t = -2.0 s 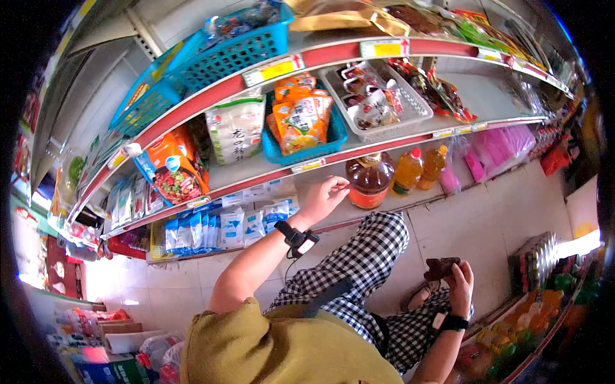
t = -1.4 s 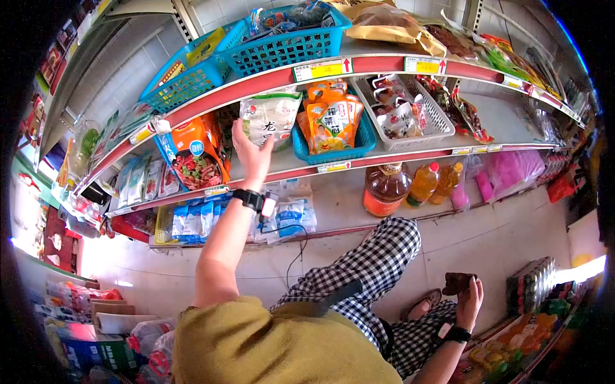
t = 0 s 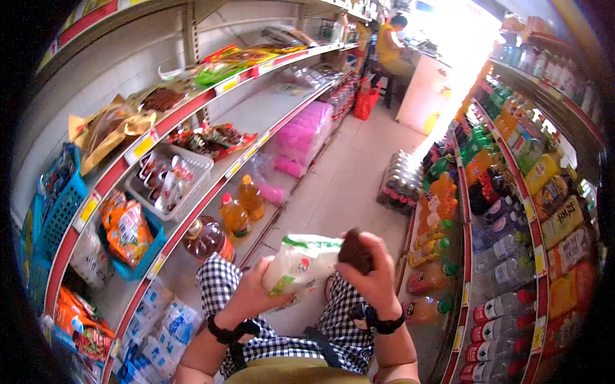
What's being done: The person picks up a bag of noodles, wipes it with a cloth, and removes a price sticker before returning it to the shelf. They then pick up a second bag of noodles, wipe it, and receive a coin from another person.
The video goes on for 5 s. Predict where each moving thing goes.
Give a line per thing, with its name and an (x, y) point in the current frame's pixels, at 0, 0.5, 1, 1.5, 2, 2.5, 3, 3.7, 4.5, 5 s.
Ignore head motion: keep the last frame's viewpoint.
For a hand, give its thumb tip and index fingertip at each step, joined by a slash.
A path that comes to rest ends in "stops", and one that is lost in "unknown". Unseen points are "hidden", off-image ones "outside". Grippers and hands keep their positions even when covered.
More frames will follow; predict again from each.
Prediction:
white and green noodle bag: (302, 268) (293, 280) (289, 280) (293, 273) (307, 274) (292, 277) (296, 275) (289, 275) (296, 269) (294, 276)
brown cloth: (355, 252) (320, 262) (315, 263) (343, 262) (305, 264) (323, 248) (302, 264) (306, 281) (298, 261) (295, 244)
left hand: (294, 294)/(278, 255) (286, 303)/(278, 268) (286, 303)/(278, 270) (285, 299)/(271, 263) (299, 300)/(286, 259) (297, 297)/(277, 258) (293, 298)/(277, 259) (276, 291)/(283, 271) (291, 294)/(272, 257) (295, 290)/(278, 256)
right hand: (338, 261)/(355, 233) (319, 270)/(318, 256) (316, 269)/(315, 255) (334, 263)/(341, 251) (303, 276)/(295, 260) (321, 261)/(321, 241) (311, 278)/(303, 262) (322, 286)/(312, 282) (304, 276)/(297, 263) (302, 266)/(293, 252)

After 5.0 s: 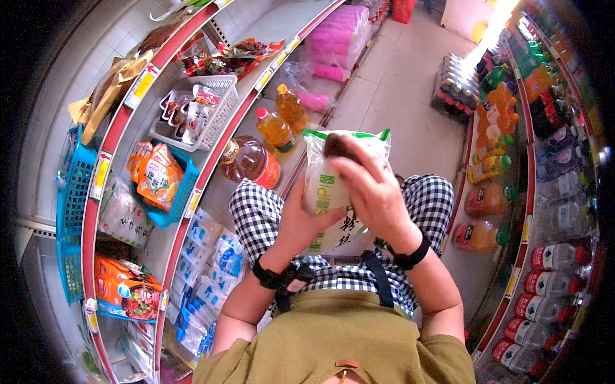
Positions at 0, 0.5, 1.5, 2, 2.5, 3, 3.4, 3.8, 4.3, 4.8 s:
white and green noodle bag: (343, 192) (331, 192) (338, 190) (332, 190) (301, 164) (306, 165) (288, 164) (308, 165) (326, 172) (321, 174)
brown cloth: (339, 150) (388, 132) (393, 146) (381, 154) (339, 190) (371, 209) (372, 182) (327, 194) (310, 172) (305, 188)
left hand: (344, 211)/(321, 169) (323, 199)/(311, 167) (317, 194)/(312, 163) (315, 192)/(308, 165) (278, 164)/(298, 149) (277, 171)/(293, 153) (275, 167)/(266, 146) (306, 174)/(288, 152) (322, 195)/(295, 153) (302, 178)/(294, 157)
right hand: (350, 179)/(337, 160) (402, 150)/(390, 122) (386, 170)/(381, 141) (375, 177)/(368, 150) (345, 220)/(331, 207) (365, 189)/(370, 168) (368, 198)/(372, 179) (332, 201)/(323, 179) (325, 174)/(316, 151) (318, 212)/(316, 184)

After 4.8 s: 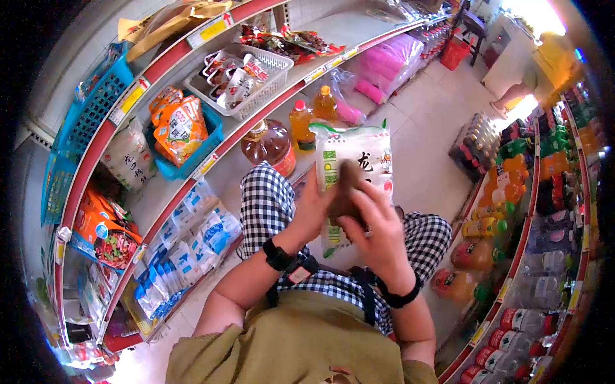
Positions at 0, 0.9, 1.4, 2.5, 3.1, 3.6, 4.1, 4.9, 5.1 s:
white and green noodle bag: (356, 182) (385, 197) (378, 208) (368, 224) (429, 205) (401, 211) (387, 174) (239, 83) (240, 89)
brown cloth: (345, 190) (357, 202) (340, 186) (340, 169) (396, 220) (371, 203) (343, 243) (250, 126) (246, 144)
left hand: (338, 180)/(334, 158) (364, 216)/(361, 174) (345, 178)/(350, 168) (364, 193)/(363, 159) (393, 232)/(404, 199) (376, 195)/(378, 168) (360, 222)/(353, 189) (227, 96)/(245, 100) (232, 117)/(246, 122)
right hand: (349, 216)/(358, 190) (389, 210)/(400, 190) (389, 230)/(401, 200) (387, 226)/(390, 199) (433, 226)/(410, 207) (408, 235)/(390, 208) (409, 190)/(409, 174) (378, 203)/(378, 187) (371, 205)/(370, 193)

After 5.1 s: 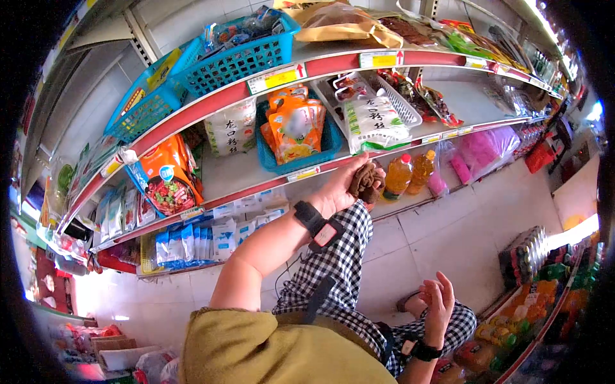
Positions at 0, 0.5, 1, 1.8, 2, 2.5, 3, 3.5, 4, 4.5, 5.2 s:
white and green noodle bag: (231, 128) (232, 128) (229, 129) (417, 238) (431, 266) (425, 271) (438, 272) (438, 268) (436, 268) (438, 268) (418, 282)
brown cloth: (365, 181) hidden hidden (368, 259) (387, 270) (378, 277) (294, 207) (247, 165) (248, 179) (251, 198) (350, 301)
small white price sticker: hidden hidden hidden hidden hidden hidden hidden hidden hidden (261, 173) (390, 266)
left hand: (364, 150)/(374, 162) (226, 119)/(206, 112) (231, 141)/(208, 131) (396, 255)/(392, 210) (414, 268)/(417, 242) (404, 276)/(413, 249) (310, 198)/(304, 197) (247, 167)/(247, 163) (248, 159)/(246, 160) (258, 174)/(265, 177) (370, 281)/(386, 264)
right hand: (436, 282)/(438, 270) (425, 279)/(426, 271) (422, 282)/(422, 275) (428, 297)/(454, 268) (443, 299)/(450, 283) (448, 300)/(444, 289) (449, 301)/(448, 285) (450, 296)/(451, 281) (447, 292)/(449, 277) (448, 292)/(449, 278) (436, 305)/(434, 290)

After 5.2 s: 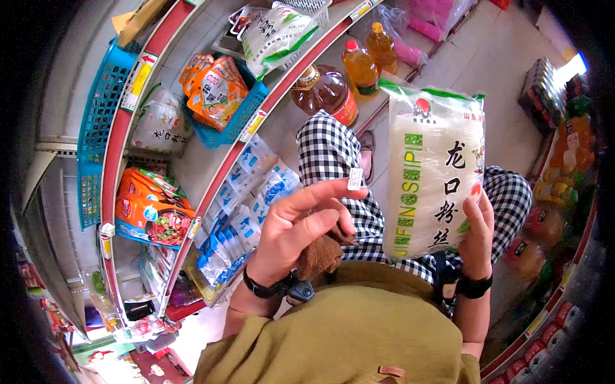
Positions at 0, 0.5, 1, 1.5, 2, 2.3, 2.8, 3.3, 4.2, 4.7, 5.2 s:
brown cloth: (320, 252) (331, 260) (336, 264) (337, 268) (337, 233) (372, 209) (368, 213) (364, 233) (375, 255) (370, 196) (388, 183)
small white price sticker: (355, 179) (323, 156) (296, 169) (302, 167) (380, 201) (412, 193) (417, 185) (427, 183) (433, 175) (408, 178) hidden
left hand: (331, 215)/(352, 178) (333, 259)/(316, 147) (350, 274)/(287, 160) (346, 275)/(299, 157) (367, 222)/(371, 200) (406, 197)/(401, 192) (402, 188)/(408, 184) (400, 196)/(416, 180) (403, 209)/(421, 171) (402, 182)/(400, 171) (412, 170)/(401, 165)

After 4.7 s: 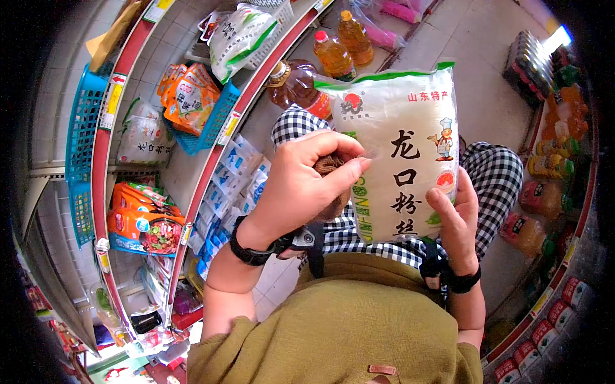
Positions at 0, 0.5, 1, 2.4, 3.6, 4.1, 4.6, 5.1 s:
white and green noodle bag: (399, 156) (403, 150) (398, 155) (420, 150) (396, 176) (397, 160) (411, 166) (398, 187)
brown cloth: (331, 182) (350, 167) (337, 183) (397, 135) hidden (389, 95) (357, 126) (383, 111)
small white price sticker: (369, 159) hidden hidden hidden hidden hidden hidden (395, 208)
left hand: (362, 164)/(360, 153) (375, 151)/(362, 147) (383, 161)/(367, 115) (377, 123)/(397, 101) (405, 127)/(437, 104) (373, 115)/(400, 81) (335, 143)/(360, 132) (365, 102)/(388, 87)
right hand: (431, 188)/(434, 162) (423, 196)/(440, 163) (425, 201)/(439, 165) (434, 177)/(440, 148) (405, 193)/(417, 159) (415, 190)/(429, 154) (434, 190)/(446, 156) (435, 207)/(429, 164)

